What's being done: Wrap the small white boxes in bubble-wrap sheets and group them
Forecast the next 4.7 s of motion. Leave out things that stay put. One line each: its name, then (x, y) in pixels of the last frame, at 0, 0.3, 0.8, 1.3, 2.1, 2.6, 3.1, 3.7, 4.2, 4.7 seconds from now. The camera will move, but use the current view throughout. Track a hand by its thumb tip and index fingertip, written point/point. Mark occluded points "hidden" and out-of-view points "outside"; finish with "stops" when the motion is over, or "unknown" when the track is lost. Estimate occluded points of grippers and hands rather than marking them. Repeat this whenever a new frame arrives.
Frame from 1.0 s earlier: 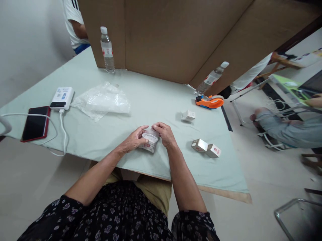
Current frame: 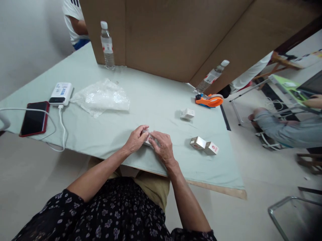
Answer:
small white box in bubble wrap: (149, 139) (149, 139) (149, 138) (174, 112) stops
small white box with red logo: (198, 143) (198, 143) (198, 143) (198, 143) (198, 143) (198, 143) (198, 143) (198, 143) (198, 143) (149, 138)
clear bubble-wrap sheet: (108, 99) (108, 99) (108, 99) (108, 99) (112, 98) (113, 102) (115, 107) (144, 131) (146, 134) (146, 131)
left hand: (148, 133)/(149, 128) (148, 132)/(149, 128) (150, 138)/(151, 128) (173, 111)/(172, 103) (116, 100)/(113, 88) (106, 115)/(113, 110) (101, 120)/(101, 103) (125, 142)/(133, 143) (128, 145)/(134, 145) (127, 146)/(131, 147)
right hand: (150, 139)/(148, 135) (147, 143)/(147, 136) (153, 144)/(155, 136) (174, 152)/(173, 147) (175, 150)/(174, 146) (173, 150)/(173, 146) (133, 127)/(134, 114) (162, 151)/(158, 147) (194, 143)/(199, 140) (151, 133)/(149, 137)

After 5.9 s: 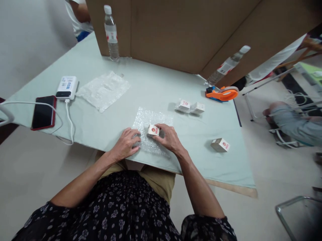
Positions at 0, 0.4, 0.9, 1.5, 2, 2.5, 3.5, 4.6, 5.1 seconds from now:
clear bubble-wrap sheet: (152, 130) (153, 126) (157, 124) (155, 126) (155, 125) (152, 123) (156, 124) (161, 124) (161, 127)
left hand: (138, 145)/(140, 143) (144, 142)/(144, 142) (150, 130)/(149, 131) (150, 132)/(148, 133) (143, 131)/(145, 131) (138, 128)/(132, 122) (141, 132)/(133, 132) (149, 134)/(149, 134) (152, 133)/(154, 134)
right hand: (154, 136)/(153, 126) (153, 137)/(154, 125) (160, 133)/(161, 136) (167, 130)/(165, 130) (154, 138)/(149, 133) (151, 135)/(149, 133) (150, 135)/(150, 134) (154, 136)/(151, 136) (167, 135)/(162, 135)

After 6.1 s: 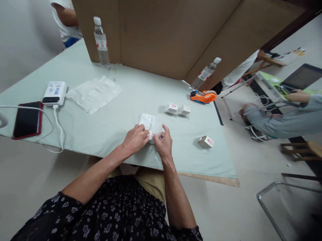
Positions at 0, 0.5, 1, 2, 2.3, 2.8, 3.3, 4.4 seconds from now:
clear bubble-wrap sheet: (150, 127) (148, 125) (148, 124) (149, 126) (149, 127) (149, 130) (148, 131) (148, 135)
left hand: (147, 135)/(147, 136) (147, 136)/(148, 136) (149, 132)/(148, 127) (148, 136)/(152, 130) (148, 137)/(153, 133) (146, 135)/(148, 127) (147, 133)/(144, 130) (146, 138)/(147, 125)
right hand: (155, 134)/(162, 125) (151, 136)/(151, 126) (150, 138)/(147, 123) (149, 121)/(152, 122) (150, 120)/(155, 123) (150, 126)/(152, 126) (150, 130)/(151, 131) (151, 131)/(150, 136)

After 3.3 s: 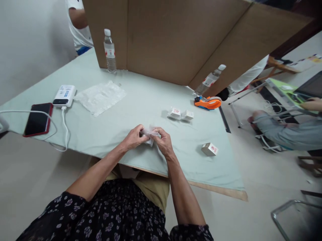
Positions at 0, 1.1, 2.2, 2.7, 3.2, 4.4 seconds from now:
small white box with red logo: (148, 139) (148, 141) (148, 142) (148, 142) (166, 138) (175, 124)
clear bubble-wrap sheet: (148, 135) (148, 139) (148, 141) (148, 141) (166, 137) (174, 124)
left hand: (147, 137)/(145, 134) (146, 142)/(148, 129) (148, 138)/(149, 127) (148, 136)/(148, 128) (165, 133)/(164, 124) (106, 113)/(106, 109)
right hand: (150, 134)/(151, 135) (151, 135)/(150, 140) (151, 135)/(148, 137) (152, 144)/(152, 133) (164, 144)/(170, 126) (175, 146)/(176, 140)

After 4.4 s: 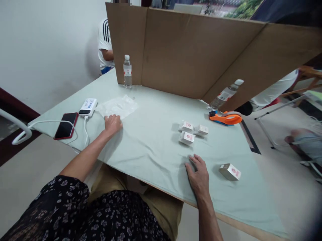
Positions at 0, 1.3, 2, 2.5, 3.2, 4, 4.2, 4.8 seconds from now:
small white box with red logo: (230, 172) (192, 160) (156, 154) (155, 154) (152, 154) (155, 155) (154, 157) (150, 157)
clear bubble-wrap sheet: (118, 108) (155, 155) (153, 156) (152, 157) (151, 154) (156, 144) stops
left hand: (119, 124)/(120, 120) (148, 165)/(152, 153) (142, 167)/(145, 158) (141, 173)/(145, 160) (137, 170)/(140, 170) (152, 150)/(151, 150) (152, 152)/(151, 152) (149, 151)/(147, 150)
right hand: (186, 163)/(187, 157) (189, 164)/(195, 155) (152, 158)/(155, 147) (151, 159)/(154, 148) (150, 188)/(153, 170) (161, 154)/(161, 155) (160, 155)/(160, 156) (152, 161)/(148, 155)

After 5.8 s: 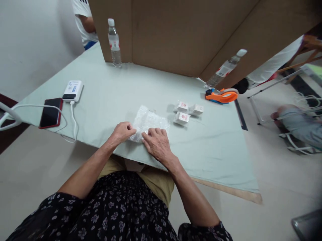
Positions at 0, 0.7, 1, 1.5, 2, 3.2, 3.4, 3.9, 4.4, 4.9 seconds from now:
small white box with red logo: (144, 138) (145, 138) (152, 139) (153, 140) (153, 140) (151, 140) (151, 140) (151, 141) (150, 140) (149, 143)
clear bubble-wrap sheet: (149, 124) (155, 126) (156, 128) (157, 130) (153, 129) (151, 129) (151, 128) (152, 130) (152, 135) (149, 141)
left hand: (135, 131)/(131, 132) (145, 132)/(146, 129) (149, 137)/(149, 138) (150, 138)/(150, 138) (150, 138)/(151, 138) (149, 141)/(153, 125) (149, 140)/(155, 131) (149, 140)/(153, 134) (148, 139)/(148, 126) (144, 140)/(147, 136)
right hand: (143, 140)/(144, 137) (147, 139)/(145, 138) (162, 141)/(157, 139) (163, 140)/(171, 135) (156, 136)/(161, 128) (157, 130)/(156, 125) (155, 130)/(153, 128) (152, 121)/(155, 122) (152, 134)/(151, 135) (151, 147)/(146, 138)

